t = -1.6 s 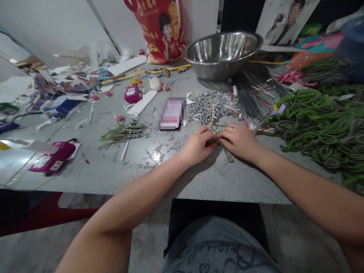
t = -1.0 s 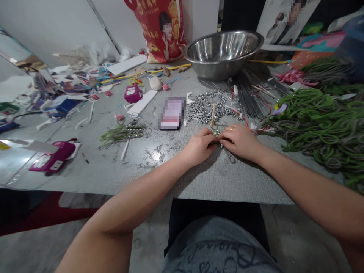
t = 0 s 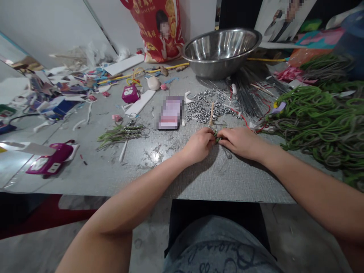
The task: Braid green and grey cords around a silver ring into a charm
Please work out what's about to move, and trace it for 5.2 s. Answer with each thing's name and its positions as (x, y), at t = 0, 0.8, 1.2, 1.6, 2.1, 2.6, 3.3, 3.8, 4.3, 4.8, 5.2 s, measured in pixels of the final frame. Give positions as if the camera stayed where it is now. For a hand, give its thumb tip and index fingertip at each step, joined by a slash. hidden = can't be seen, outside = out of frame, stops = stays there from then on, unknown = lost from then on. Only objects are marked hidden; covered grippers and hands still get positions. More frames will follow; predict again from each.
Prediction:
left hand: (213, 141)/(214, 146) (212, 142)/(215, 142) (210, 149)/(217, 144) (215, 146)/(215, 128) (216, 149)/(210, 126) (217, 142)/(204, 125) (216, 162)/(196, 132) (203, 138)/(202, 139) (195, 141)/(199, 145) (204, 141)/(205, 138) (207, 140)/(207, 141)
right hand: (220, 141)/(218, 139) (220, 151)/(219, 154) (224, 156)/(226, 163) (224, 165)/(232, 172) (218, 143)/(215, 134) (216, 149)/(218, 129) (223, 146)/(237, 124) (218, 139)/(219, 140) (230, 139)/(232, 142) (223, 139)/(224, 136) (220, 139)/(220, 140)

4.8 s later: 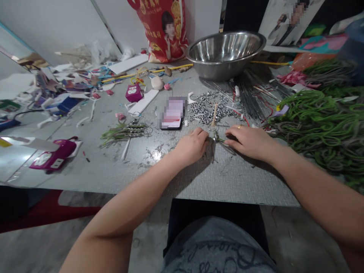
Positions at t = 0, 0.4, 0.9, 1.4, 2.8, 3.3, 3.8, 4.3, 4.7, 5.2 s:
left hand: (206, 142)/(207, 139) (209, 141)/(209, 142) (210, 143)/(207, 141) (209, 145)/(208, 144) (210, 144)/(204, 143) (205, 144)/(202, 146) (208, 149)/(204, 150) (210, 151)/(203, 153) (200, 139)/(199, 142) (208, 143)/(210, 138)
right hand: (225, 140)/(226, 137) (222, 140)/(222, 141) (223, 139)/(222, 141) (223, 143)/(224, 145) (224, 142)/(227, 142) (228, 140)/(230, 144) (224, 147)/(230, 152) (222, 150)/(232, 154) (229, 137)/(238, 141) (219, 140)/(216, 139)

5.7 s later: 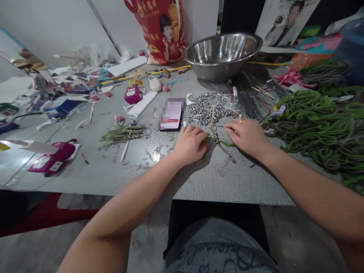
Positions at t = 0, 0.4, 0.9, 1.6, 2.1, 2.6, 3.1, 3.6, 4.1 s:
left hand: (205, 143)/(208, 137) (205, 140)/(211, 137) (207, 142)/(212, 140) (209, 143)/(215, 139) (208, 144)/(211, 143) stops
right hand: (225, 129)/(222, 131) (234, 114)/(232, 113) (230, 112)/(231, 114) (218, 146)/(219, 149) (217, 146)/(220, 147) (220, 144)/(214, 143) (220, 143)/(217, 144) (219, 145)/(217, 146) (221, 144)/(219, 146)

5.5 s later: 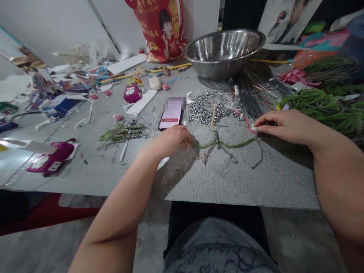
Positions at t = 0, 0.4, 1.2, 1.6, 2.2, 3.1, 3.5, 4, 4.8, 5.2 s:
green and grey cord charm: (217, 141) (217, 141) (229, 139) (229, 138) (226, 141) (221, 142) (219, 141) stops
left hand: (187, 144)/(189, 144) (189, 144)/(195, 138) (231, 141)/(229, 144) (224, 140)/(222, 140) (218, 141)/(220, 141) (214, 147)/(214, 146) stops
right hand: (254, 129)/(254, 130) (255, 140)/(259, 144) (231, 134)/(235, 138) (228, 138)/(228, 146) (229, 140)/(219, 136) (226, 145)/(221, 147) (224, 146)/(223, 148) (224, 148)/(222, 151) (223, 146)/(219, 147) (222, 145)/(219, 147)

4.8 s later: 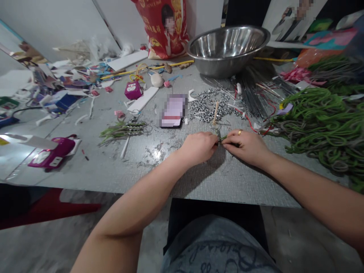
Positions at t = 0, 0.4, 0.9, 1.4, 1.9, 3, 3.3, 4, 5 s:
left hand: (214, 145)/(213, 145) (213, 146)/(214, 145) (212, 144)/(211, 147) (214, 145)/(214, 145) (215, 146)/(215, 147) (201, 144)/(193, 147) (190, 143)/(192, 141) (210, 132)/(212, 131) (224, 139)/(221, 127)
right hand: (225, 144)/(221, 146) (223, 144)/(220, 146) (222, 144)/(219, 145) (222, 145)/(218, 143) (222, 145)/(217, 142) (229, 140)/(224, 140) (232, 144)/(229, 144) (226, 143)/(221, 142) (225, 145)/(224, 148)

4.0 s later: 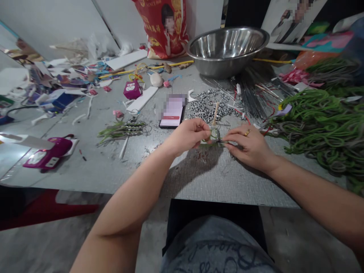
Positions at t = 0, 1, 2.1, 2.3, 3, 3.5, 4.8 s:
green and grey cord charm: (216, 139) (219, 138) (225, 141) (226, 142) (225, 142) (219, 140) (219, 139)
left hand: (210, 133)/(211, 132) (224, 140)/(221, 128) (224, 139)/(223, 144) (224, 139)/(223, 146) (220, 139)/(223, 143) (211, 142)/(214, 146) (213, 144)/(215, 147)
right hand: (226, 144)/(221, 143) (225, 146)/(224, 149) (226, 137)/(233, 148) (226, 136)/(234, 147) (226, 140)/(226, 144) (220, 147)/(219, 143) (221, 145)/(219, 147)

